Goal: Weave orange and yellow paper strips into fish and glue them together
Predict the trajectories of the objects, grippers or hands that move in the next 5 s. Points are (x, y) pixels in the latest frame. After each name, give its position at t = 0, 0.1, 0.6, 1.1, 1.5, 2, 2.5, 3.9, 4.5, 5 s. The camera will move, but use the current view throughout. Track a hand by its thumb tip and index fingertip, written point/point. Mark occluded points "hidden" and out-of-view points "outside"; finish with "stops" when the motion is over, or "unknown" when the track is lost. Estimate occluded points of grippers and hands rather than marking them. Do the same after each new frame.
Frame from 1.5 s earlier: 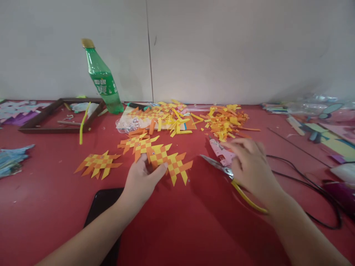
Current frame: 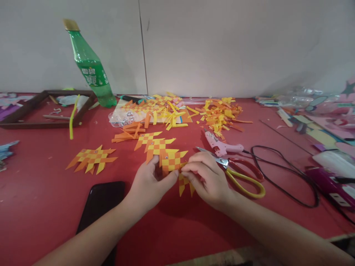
chain of woven orange and yellow paper fish: (168, 159) (168, 159) (167, 156) (166, 156) (166, 156) (167, 156) (167, 156) (182, 187) (170, 168) (170, 163)
left hand: (180, 169)/(176, 160) (180, 169)/(176, 159) (180, 168)/(176, 159) (181, 172)/(175, 167) (181, 173)/(176, 169) (181, 174)/(179, 168) (182, 174)/(180, 167) (169, 158)/(162, 152) (153, 162)/(151, 147) (166, 175)/(175, 168)
right hand: (187, 171)/(184, 172) (186, 170)/(184, 172) (185, 172)/(187, 152) (184, 173)/(188, 159) (185, 173)/(189, 159) (184, 173)/(188, 159) (184, 174)/(187, 159) (178, 166)/(181, 169) (157, 100)/(158, 97) (145, 93)/(148, 92)

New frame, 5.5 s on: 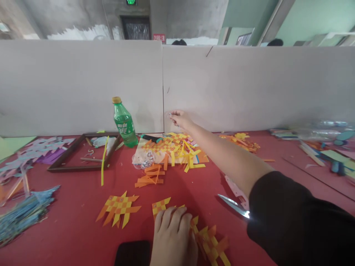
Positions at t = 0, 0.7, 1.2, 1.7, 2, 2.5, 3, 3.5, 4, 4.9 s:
chain of woven orange and yellow paper fish: (195, 229) (182, 216) (173, 223) (173, 223) (173, 221) (170, 217) stops
pink hot glue gun: (236, 191) (236, 191) (236, 191) (236, 191) (240, 189) (236, 203) (230, 223) (228, 222) (228, 220) (226, 219)
small blue tassel: (172, 118) (226, 225) (226, 245) (225, 248) outside (207, 263) stops
left hand: (187, 230)/(191, 216) (187, 237)/(200, 234) (225, 259)/(215, 239) (209, 261)/outside outside (191, 257)/(199, 260) (192, 255)/(198, 258) (191, 254)/(196, 262) stops
right hand: (166, 115)/(168, 114) (218, 222)/(217, 227) (218, 241)/(207, 235) (235, 221)/(223, 210) (265, 201)/(246, 187) unknown

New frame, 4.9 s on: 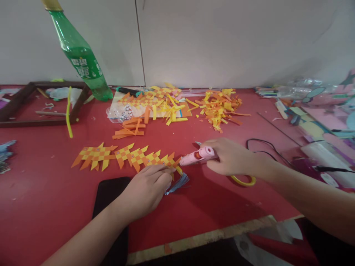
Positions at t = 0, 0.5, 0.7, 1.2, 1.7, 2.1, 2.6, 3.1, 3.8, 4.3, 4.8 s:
pink hot glue gun: (199, 156) (199, 156) (199, 156) (197, 156) (218, 140) (224, 141) stops
small blue tassel: (178, 184) (178, 184) (178, 183) (178, 183) (180, 184) (189, 187) (184, 167) (183, 163) (185, 170) (187, 167) (189, 165)
left hand: (166, 181)/(170, 185) (166, 181)/(171, 183) (166, 181)/(171, 182) (165, 182)/(169, 185) (168, 183)/(172, 187) (188, 194)/(188, 202) (178, 169)/(175, 175) (176, 165)/(178, 163) (174, 167)/(179, 169) (174, 164)/(175, 164) (166, 166)/(171, 165)
right hand: (213, 159)/(209, 161) (212, 159)/(202, 162) (214, 158)/(206, 162) (211, 158)/(206, 162) (232, 143)/(229, 144) (228, 139)/(220, 135) (186, 169)/(184, 169) (183, 165)/(179, 167) (185, 170)/(181, 173) (185, 167)/(182, 169) (185, 165)/(180, 166)

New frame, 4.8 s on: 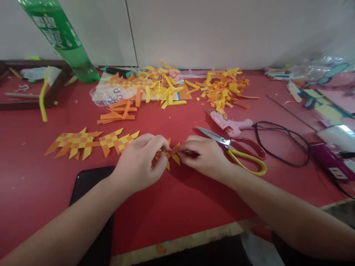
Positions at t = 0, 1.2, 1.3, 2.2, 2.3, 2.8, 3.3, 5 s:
chain of woven orange and yellow paper fish: (133, 141) (138, 142) (138, 142) (139, 142) (139, 142) (139, 142) (140, 143) (148, 148)
left hand: (160, 153)/(166, 152) (161, 156)/(168, 158) (162, 157)/(169, 158) (163, 159)/(168, 161) stops
right hand: (183, 153)/(177, 155) (181, 153)/(177, 155) (181, 153)/(177, 155) (180, 153)/(177, 153) (180, 153)/(177, 153) (180, 154)/(178, 154) (182, 153)/(177, 152) (187, 146)/(185, 149)

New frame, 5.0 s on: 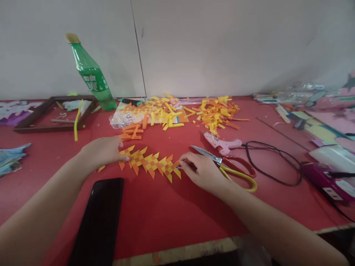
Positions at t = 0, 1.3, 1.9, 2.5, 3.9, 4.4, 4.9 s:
chain of woven orange and yellow paper fish: (150, 163) (166, 95) (135, 81) (145, 27) (120, 55) (150, 103) (152, 102)
small blue tassel: (183, 166) (189, 165) (169, 141) (166, 144) (103, 103) hidden hidden
bunch of yellow paper strips: (169, 120) (169, 120) (169, 120) (169, 120) (169, 120) (169, 120) (172, 132)
right hand: (184, 162)/(182, 165) (189, 156)/(187, 151) (196, 146)/(189, 142) (196, 137)/(191, 141) (139, 24)/(141, 27) (167, 99)/(169, 96) (163, 119)/(163, 115)

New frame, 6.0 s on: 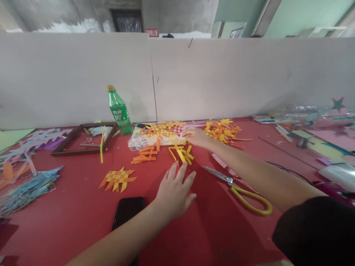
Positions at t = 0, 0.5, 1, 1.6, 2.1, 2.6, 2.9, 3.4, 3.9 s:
bunch of yellow paper strips: (183, 154) (183, 154) (181, 166) (186, 155) (186, 155) (185, 155) (190, 151) stops
folded yellow paper strip: hidden hidden (172, 157) (165, 172) (169, 177) (168, 181) (169, 184) (172, 193) (179, 204)
folded yellow paper strip: hidden hidden hidden hidden (175, 166) (172, 172) (172, 173) (176, 180) (182, 187)
folded yellow paper strip: hidden hidden hidden hidden hidden hidden (189, 145) (185, 155) (195, 189)
left hand: (194, 194)/(195, 173) (196, 186)/(192, 165) (176, 158)/(172, 149) (169, 166)/(167, 160) (168, 162)/(168, 161) (172, 166)/(168, 167) (173, 170)/(168, 168) (176, 178)/(172, 170) (182, 185)/(178, 173)
right hand: (181, 135)/(181, 131) (174, 134)/(173, 132) (175, 155)/(172, 152) (169, 140)/(169, 136) (173, 161)/(170, 163) (185, 157)/(183, 154) (190, 147)/(187, 147) (191, 152)/(188, 150) (194, 191)/(190, 187)

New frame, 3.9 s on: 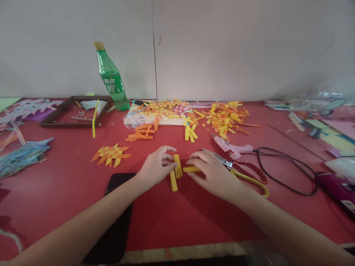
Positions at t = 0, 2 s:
folded yellow paper strip: (178, 166) (176, 181)
left hand: (179, 165)/(175, 153) (170, 154)/(170, 147)

